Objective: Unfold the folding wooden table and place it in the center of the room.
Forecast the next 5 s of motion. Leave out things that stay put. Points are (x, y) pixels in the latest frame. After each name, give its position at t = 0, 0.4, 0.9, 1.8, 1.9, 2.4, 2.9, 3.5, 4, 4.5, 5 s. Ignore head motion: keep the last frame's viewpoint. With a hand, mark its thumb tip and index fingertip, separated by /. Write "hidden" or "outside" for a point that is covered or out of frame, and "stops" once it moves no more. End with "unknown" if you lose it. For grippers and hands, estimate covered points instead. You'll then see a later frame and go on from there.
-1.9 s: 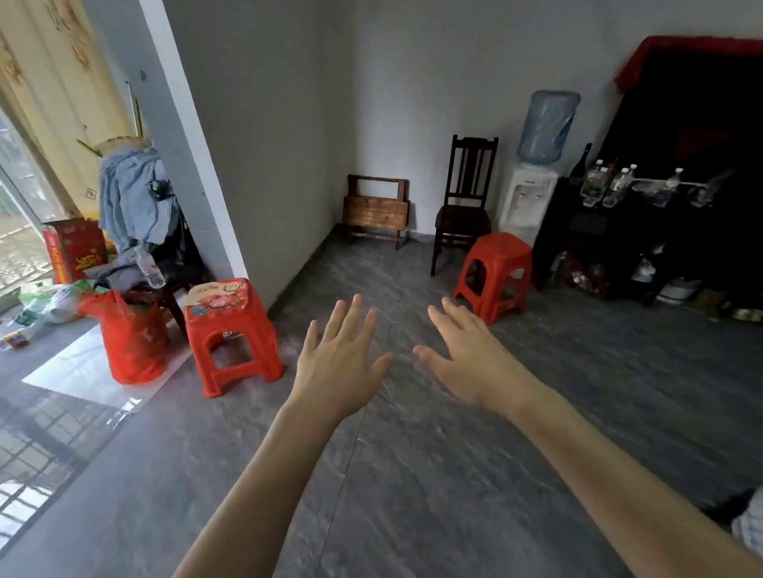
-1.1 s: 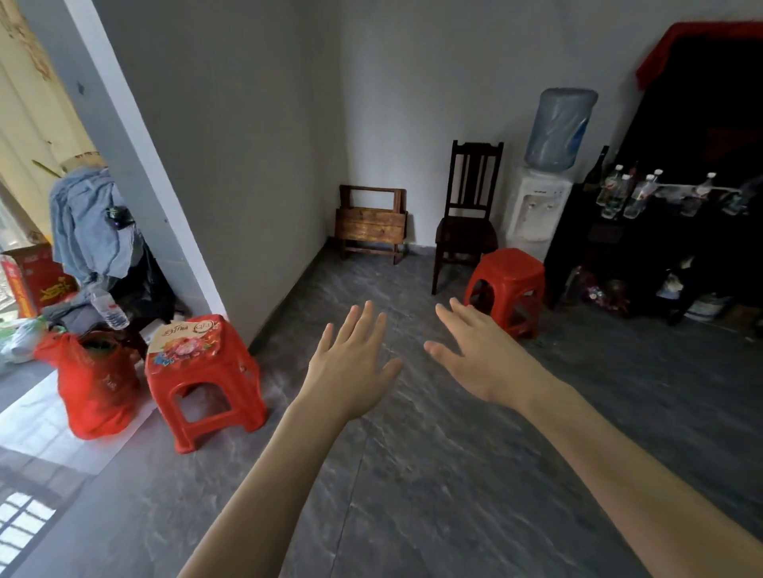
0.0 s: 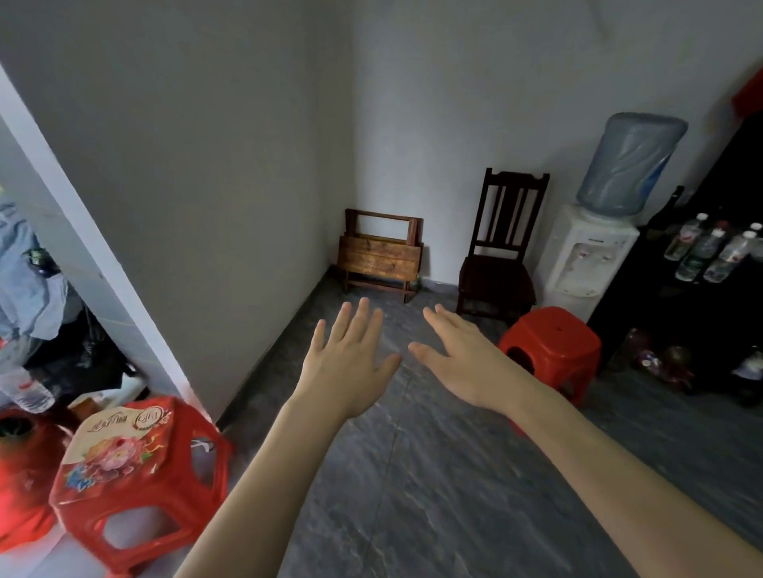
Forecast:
left hand: (396, 349)/(377, 302) (404, 283)/(392, 255) (439, 221)/(429, 203) (408, 177)/(398, 165) (401, 172)/(391, 161) (395, 174)/(386, 165) (398, 166)/(386, 165) (389, 163)/(379, 174) (379, 200)/(373, 209) (382, 221)/(381, 215) (382, 220)/(384, 213)
right hand: (409, 342)/(424, 302) (420, 282)/(434, 257) (456, 219)/(466, 198) (426, 174)/(431, 162) (422, 172)/(426, 160) (418, 165)/(423, 155) (419, 162)/(421, 156) (405, 172)/(408, 169) (393, 199)/(398, 207) (392, 216)/(394, 211) (392, 219)/(394, 213)

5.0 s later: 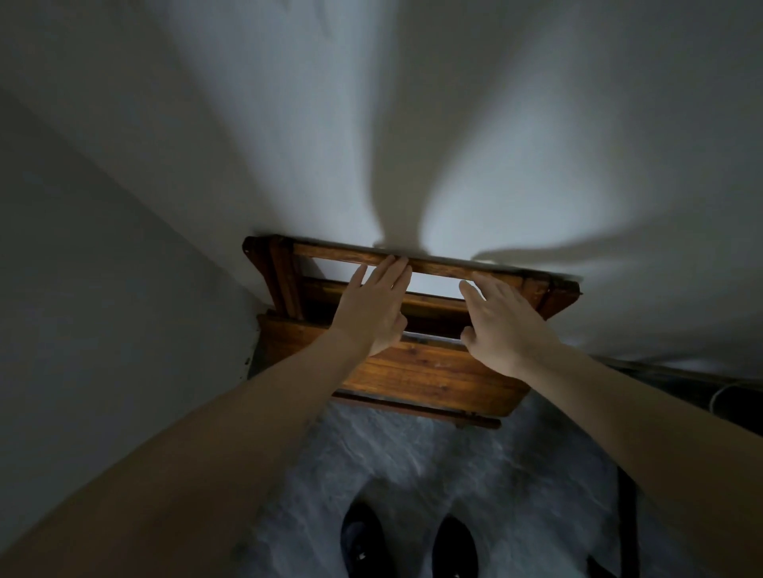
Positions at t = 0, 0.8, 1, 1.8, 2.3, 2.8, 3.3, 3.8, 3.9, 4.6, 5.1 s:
folding wooden table: (409, 348) (409, 348) (413, 346) (402, 371) (396, 413) (374, 449) (392, 512) outside outside outside outside
left hand: (405, 308)/(410, 260) (414, 295)/(409, 274) (417, 293)/(410, 273) (400, 340)/(407, 314) (389, 440)/(364, 433) (365, 529)/(347, 520) outside outside outside outside outside
right hand: (460, 326)/(462, 277) (451, 345)/(456, 261) (452, 341)/(456, 260) (443, 349)/(450, 315) (429, 441)/(437, 432) (420, 560)/(448, 550) outside outside outside outside outside

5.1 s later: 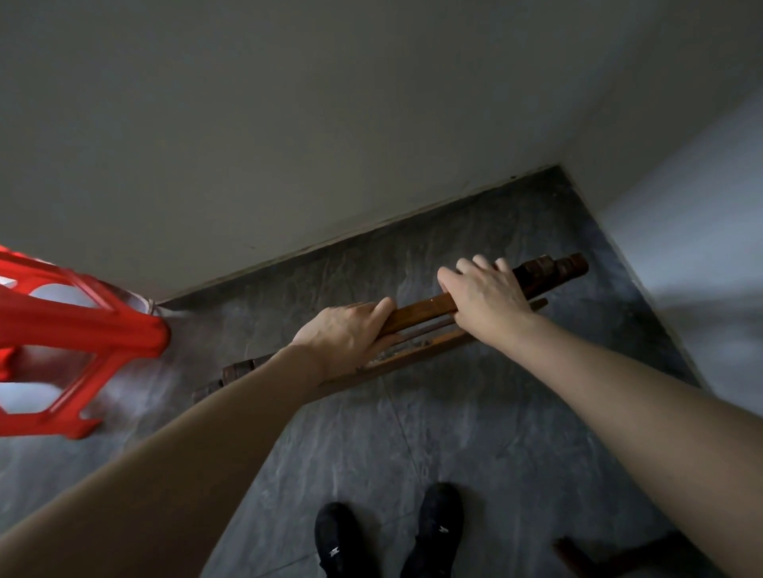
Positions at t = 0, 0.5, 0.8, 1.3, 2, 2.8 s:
folding wooden table: (402, 333) (398, 341) (404, 349) (414, 351) (402, 341) (406, 358)
left hand: (403, 332)/(389, 317) (404, 336)/(384, 326) (409, 349)/(389, 337) (412, 354)/(393, 342) (404, 332)/(383, 320) (401, 335)/(385, 322)
right hand: (453, 306)/(444, 282) (504, 303)/(541, 247) (535, 297)/(559, 273) (538, 301)/(565, 271) (487, 371)/(471, 352) (383, 403)/(392, 389)

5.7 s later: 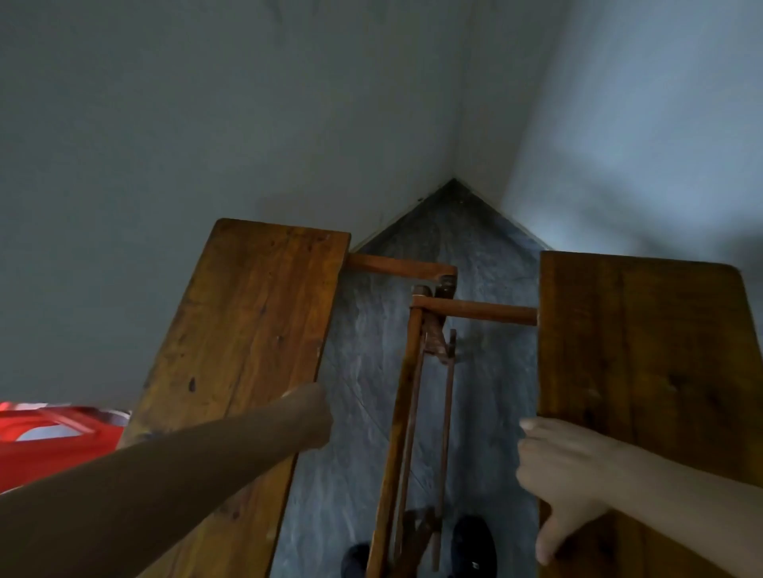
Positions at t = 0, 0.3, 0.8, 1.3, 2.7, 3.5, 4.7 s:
folding wooden table: hidden hidden (392, 419) (359, 416) (363, 429) (367, 449) (378, 480)

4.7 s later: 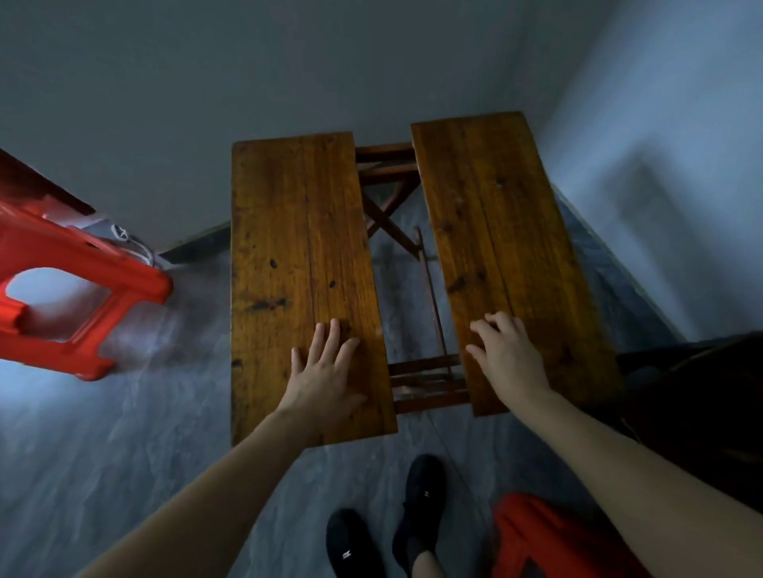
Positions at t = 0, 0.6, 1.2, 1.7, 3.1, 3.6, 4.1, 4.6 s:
folding wooden table: (408, 268) (414, 282) (411, 277) (401, 286) (388, 310) (389, 310) (390, 315) (378, 358)
left hand: (366, 392)/(356, 332) (376, 446)/(360, 366) (348, 425)/(364, 357) (365, 429)/(383, 359) (365, 435)/(368, 390) (364, 443)/(369, 393) (361, 447)/(369, 396) (329, 487)/(344, 434)
right hand: (470, 347)/(473, 326) (495, 421)/(479, 329) (504, 406)/(480, 329) (465, 419)/(437, 345) (425, 448)/(414, 387) (434, 446)/(418, 384) (434, 453)/(418, 390) (406, 501)/(396, 437)

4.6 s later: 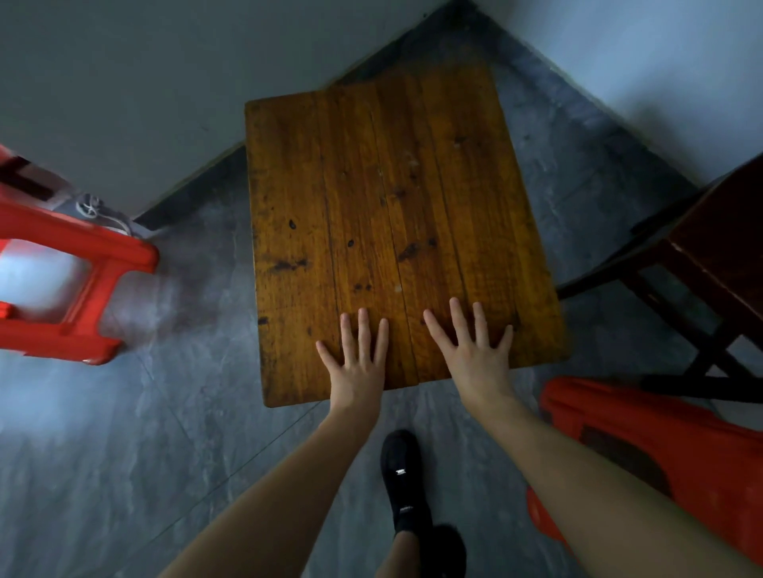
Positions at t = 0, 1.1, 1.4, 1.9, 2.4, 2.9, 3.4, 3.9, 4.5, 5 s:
folding wooden table: (396, 232) (330, 509) outside outside outside outside outside outside outside outside
left hand: (372, 382)/(376, 319) outside outside outside outside outside outside outside outside outside
right hand: (457, 376)/(433, 308) outside outside outside outside outside outside outside outside outside

